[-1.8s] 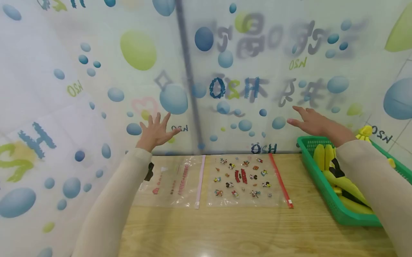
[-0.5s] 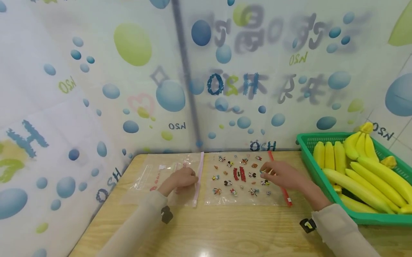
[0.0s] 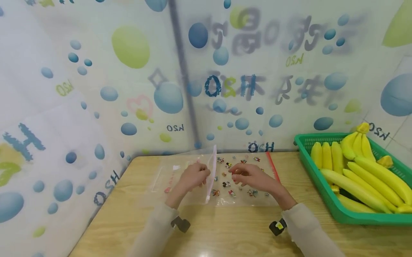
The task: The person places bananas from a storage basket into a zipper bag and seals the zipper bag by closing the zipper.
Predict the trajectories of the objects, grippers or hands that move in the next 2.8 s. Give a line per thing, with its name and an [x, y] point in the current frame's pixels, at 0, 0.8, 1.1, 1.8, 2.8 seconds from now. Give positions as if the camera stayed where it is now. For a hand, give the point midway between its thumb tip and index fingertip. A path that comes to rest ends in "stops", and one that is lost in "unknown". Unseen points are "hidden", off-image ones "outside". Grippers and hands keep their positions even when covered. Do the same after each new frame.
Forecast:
clear bag with pink zipper: [182, 177] [193, 178] [195, 180] [196, 184] [191, 187]
left hand: [204, 176] [209, 172] [198, 167] [204, 171] [193, 173]
right hand: [227, 175] [215, 175] [221, 176] stops

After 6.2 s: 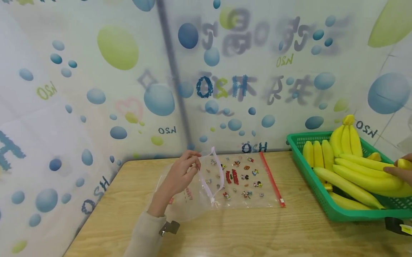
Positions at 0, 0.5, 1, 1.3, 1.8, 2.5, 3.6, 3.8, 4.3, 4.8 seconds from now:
large banana bunch: hidden hidden [354, 157] [318, 155] [276, 158] [234, 167] [211, 179] [207, 182] [201, 188] [194, 194]
left hand: [194, 168] [194, 168] [192, 167] [192, 167] [192, 166] [195, 166] [198, 162] stops

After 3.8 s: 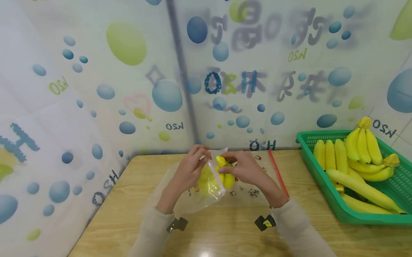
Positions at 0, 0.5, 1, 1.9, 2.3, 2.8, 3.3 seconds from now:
large banana bunch: [214, 179] [207, 185] [200, 191] [195, 194] stops
right hand: [214, 165] [211, 168] [206, 177] [203, 181] [203, 179] [204, 176] [227, 165]

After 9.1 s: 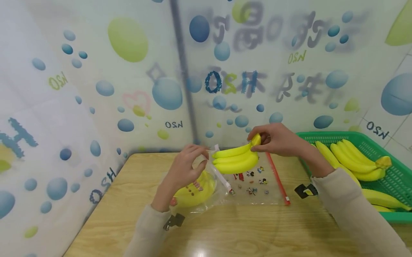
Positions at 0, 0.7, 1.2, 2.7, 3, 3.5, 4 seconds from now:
small banana bunch: [237, 159] [226, 164] [219, 169] [205, 175] [203, 176] [202, 178] [202, 180]
right hand: [247, 147] [233, 155] [228, 161] [213, 166] [210, 168] [209, 172] [236, 159]

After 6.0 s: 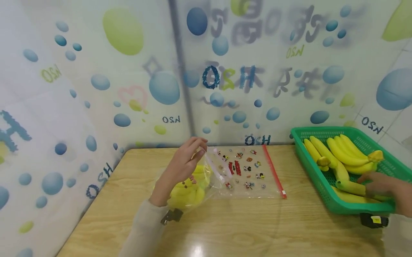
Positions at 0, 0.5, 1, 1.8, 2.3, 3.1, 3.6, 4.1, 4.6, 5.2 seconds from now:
single long banana: hidden hidden [358, 181] hidden hidden [243, 158] [222, 167] [207, 174] [205, 176] [204, 177]

